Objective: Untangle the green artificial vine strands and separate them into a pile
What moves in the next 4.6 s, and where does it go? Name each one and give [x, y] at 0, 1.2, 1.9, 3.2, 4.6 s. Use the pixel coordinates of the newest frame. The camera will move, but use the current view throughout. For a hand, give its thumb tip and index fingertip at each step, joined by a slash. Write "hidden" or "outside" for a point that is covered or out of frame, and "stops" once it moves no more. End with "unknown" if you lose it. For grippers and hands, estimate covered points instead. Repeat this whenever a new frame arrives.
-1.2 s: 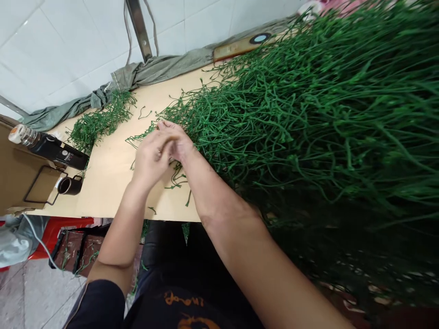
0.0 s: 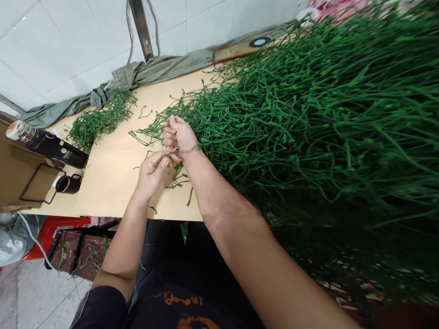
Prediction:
tangled bunch of green vine strands: [145, 135] [145, 135] [145, 135] [145, 135] [126, 140]
left hand: [168, 156]/[168, 170] [165, 168]/[169, 175] [160, 147]/[165, 151] [279, 171]/[300, 150] [119, 136]/[123, 139]
right hand: [164, 109]/[168, 125] [171, 115]/[171, 124] [171, 106]/[172, 122] [148, 128]/[156, 136] [117, 121]/[133, 138]

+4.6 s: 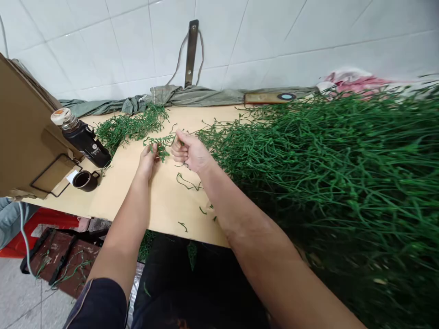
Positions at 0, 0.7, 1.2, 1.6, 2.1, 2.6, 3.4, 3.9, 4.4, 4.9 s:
tangled bunch of green vine strands: [160, 146] [172, 161] [174, 166] [174, 175] [176, 185] [184, 175] [181, 166] [188, 163] [180, 162] [182, 170]
left hand: [158, 140]/[158, 145] [176, 153]/[173, 157] [176, 148]/[176, 158] [181, 156]/[180, 165] [195, 167]/[186, 177] [184, 150]/[184, 158] [183, 149]/[185, 153] [189, 154]/[183, 158] [179, 149]/[176, 153] [187, 151]/[186, 159]
right hand: [174, 125]/[181, 146] [181, 144]/[178, 136] [181, 141]/[181, 148] [190, 137]/[189, 145] [217, 132]/[215, 138] [247, 105]/[236, 108] [184, 147]/[182, 147] [179, 142]/[187, 148] [182, 146]/[189, 149] [190, 136]/[201, 134]

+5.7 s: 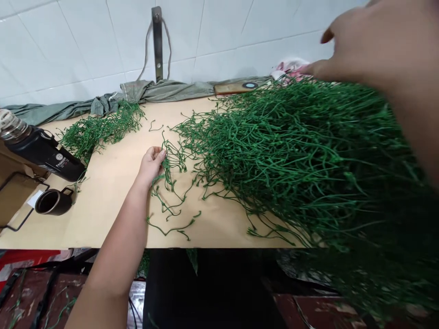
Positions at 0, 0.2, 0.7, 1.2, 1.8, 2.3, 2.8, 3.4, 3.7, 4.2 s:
tangled bunch of green vine strands: [169, 166] [171, 166] [169, 171] [171, 169] [170, 175] [174, 173] [171, 175] [173, 178] [171, 176] [171, 171]
left hand: [166, 151]/[163, 153] [169, 152]/[165, 156] [168, 153]/[168, 156] [167, 154]/[169, 155] [169, 156]/[175, 160] [168, 155]/[173, 157] [169, 155]/[172, 157] [171, 157]/[174, 161] [168, 158]/[171, 162] [164, 151]/[169, 155]
right hand: [262, 55]/[256, 99] [177, 130]/[187, 129] [176, 150]/[176, 150] [184, 131]/[190, 139] [185, 105]/[189, 110] [282, 69]/[299, 69] [179, 146]/[184, 149] [186, 124]/[195, 130] [178, 111]/[194, 124] [295, 75]/[330, 43]

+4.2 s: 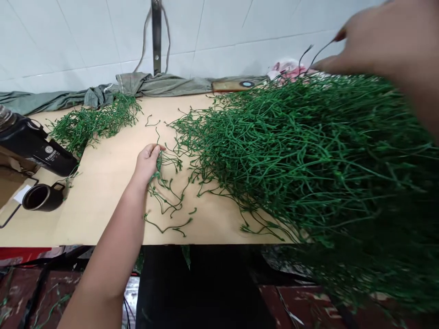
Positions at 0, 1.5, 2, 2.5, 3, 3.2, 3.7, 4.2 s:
tangled bunch of green vine strands: [165, 168] [169, 151] [174, 146] hidden hidden hidden hidden hidden
small cluster of green vine strands: hidden hidden hidden hidden hidden hidden [146, 148] [151, 155]
left hand: [159, 148]/[164, 152] [164, 149]/[159, 158] [164, 150]/[162, 159] [164, 154]/[161, 164] [161, 144]/[160, 152] [143, 144]/[134, 137] [131, 131]/[156, 140] [149, 142]/[158, 145]
right hand: [289, 76]/[322, 46] [159, 132]/[168, 132] [174, 132]/[181, 131] unknown

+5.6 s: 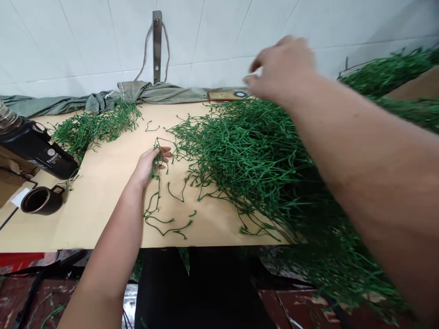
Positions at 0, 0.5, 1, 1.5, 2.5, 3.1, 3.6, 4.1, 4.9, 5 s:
small cluster of green vine strands: [157, 163] [158, 152] [167, 150] [163, 146] hidden hidden hidden hidden hidden hidden
branched green vine strand: hidden hidden hidden hidden [239, 196] [258, 216] [255, 224] [258, 196] hidden hidden
left hand: [160, 148]/[168, 150] [160, 147]/[163, 149] [168, 148]/[169, 153] [164, 143]/[167, 149] [243, 193]/[232, 212] [252, 214]/[245, 222] [222, 170]/[219, 189] [240, 139]/[240, 156] [226, 141]/[229, 140] [268, 185]/[261, 177]
right hand: [163, 128]/[169, 131] [165, 122]/[168, 132] [173, 111]/[174, 114] [169, 93]/[173, 100] [399, 55]/outside [263, 199]/[254, 197] [265, 206]/[263, 226] [282, 198]/[275, 219] [326, 212]/[292, 215] [320, 213]/[289, 208]

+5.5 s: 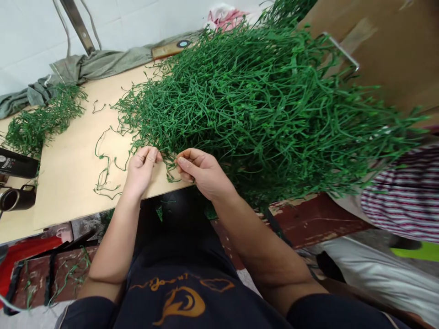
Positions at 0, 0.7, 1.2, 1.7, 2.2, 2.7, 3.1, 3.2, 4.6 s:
long green vine sprig: hidden hidden [155, 167] [128, 158] [166, 89] [163, 111] [129, 141] [124, 212] hidden
left hand: [158, 147]/[159, 161] [144, 104]/[146, 107] [108, 176]/[105, 174] [122, 161]/[123, 163] [90, 169]/[90, 162] [136, 157]/[130, 150] [105, 177]/[111, 155] [90, 175]/[99, 165] [54, 96]/[53, 90]
right hand: [176, 159]/[178, 162] [206, 90]/[208, 88] [145, 165]/[142, 166] [119, 146]/[127, 155] [165, 105]/[162, 117] [156, 146]/[159, 154] [142, 178]/[142, 187] [126, 212]/[126, 219] [133, 215]/[128, 223]

